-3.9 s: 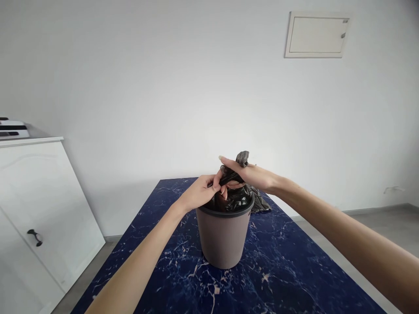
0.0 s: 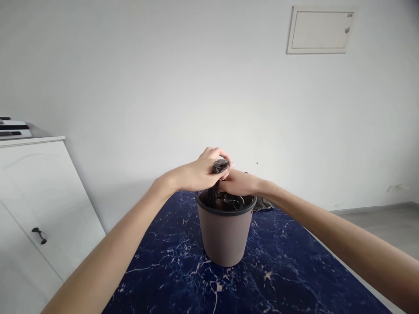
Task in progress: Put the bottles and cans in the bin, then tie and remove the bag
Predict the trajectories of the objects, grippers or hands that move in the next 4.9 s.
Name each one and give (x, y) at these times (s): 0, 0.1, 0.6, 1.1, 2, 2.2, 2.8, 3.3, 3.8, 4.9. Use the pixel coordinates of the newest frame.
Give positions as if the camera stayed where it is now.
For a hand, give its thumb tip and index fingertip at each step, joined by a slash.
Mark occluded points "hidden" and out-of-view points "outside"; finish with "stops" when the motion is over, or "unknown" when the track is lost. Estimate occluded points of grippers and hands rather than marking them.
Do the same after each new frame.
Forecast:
left hand: (231, 175)/(231, 169) (233, 173)/(231, 168) (239, 159)/(234, 173) (240, 196)/(228, 147) (224, 180)/(225, 185) (224, 183)/(230, 185) (217, 183)/(220, 183) (217, 168)/(220, 174) (228, 171)/(225, 177) (209, 173)/(206, 179)
right hand: (215, 187)/(218, 188) (216, 192)/(216, 194) (220, 190)/(203, 188) (205, 173)/(207, 193) (214, 164)/(228, 178) (223, 173)/(229, 189) (247, 181)/(229, 179) (238, 176)/(230, 179) (238, 173)/(227, 177) (237, 193)/(233, 182)

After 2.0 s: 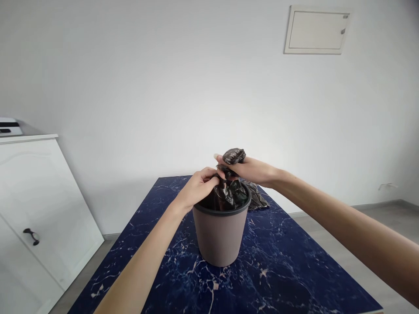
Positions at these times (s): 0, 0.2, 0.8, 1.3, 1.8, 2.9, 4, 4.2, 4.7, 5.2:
left hand: (220, 179)/(222, 184) (221, 182)/(227, 184) (214, 182)/(217, 183) (214, 168)/(217, 173) (224, 170)/(222, 177) (206, 172)/(203, 179) (208, 173)/(207, 175) (211, 169)/(209, 178) (221, 178)/(201, 185) (217, 179)/(196, 184)
right hand: (211, 163)/(225, 177) (219, 172)/(226, 188) (244, 180)/(225, 178) (235, 175)/(227, 178) (234, 172)/(224, 176) (234, 192)/(230, 182) (243, 195)/(239, 192) (243, 194)/(239, 190) (242, 196)/(237, 192) (246, 196)/(241, 191)

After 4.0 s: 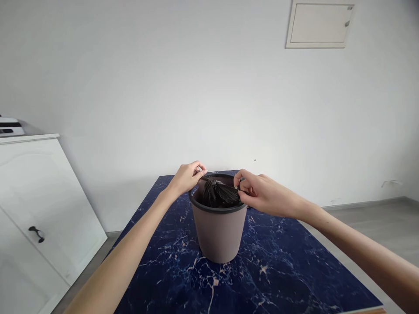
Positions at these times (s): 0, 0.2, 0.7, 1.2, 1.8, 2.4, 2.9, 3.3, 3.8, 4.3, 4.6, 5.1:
filled black trash bag: (219, 194) (219, 194) (218, 194) (219, 195) (218, 197) (215, 198) (213, 200) (213, 191) (261, 134) (309, 202) (286, 235) (281, 232)
left hand: (207, 171)/(206, 174) (210, 168)/(208, 177) (220, 176)/(200, 183) (215, 177)/(195, 183) (207, 181)/(188, 187) (166, 200)/(172, 211) (172, 219)/(174, 229) (174, 221)/(175, 232) stops
right hand: (241, 194)/(237, 190) (241, 192)/(237, 188) (241, 194)/(235, 190) (244, 194)/(239, 189) (248, 196)/(245, 192) (216, 192)/(214, 187) (218, 188)/(216, 193) (218, 161)/(216, 162) (315, 82)/(313, 68) (367, 155)/(370, 149) (324, 201)/(325, 196) (314, 213)/(316, 211)

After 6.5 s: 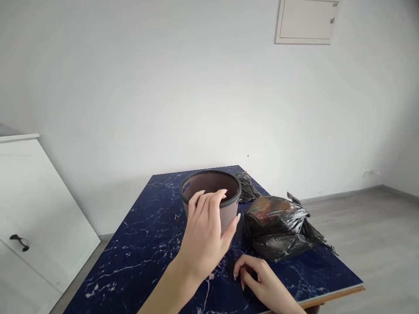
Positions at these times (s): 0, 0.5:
left hand: (235, 215)/(229, 194) (229, 214)/(228, 202)

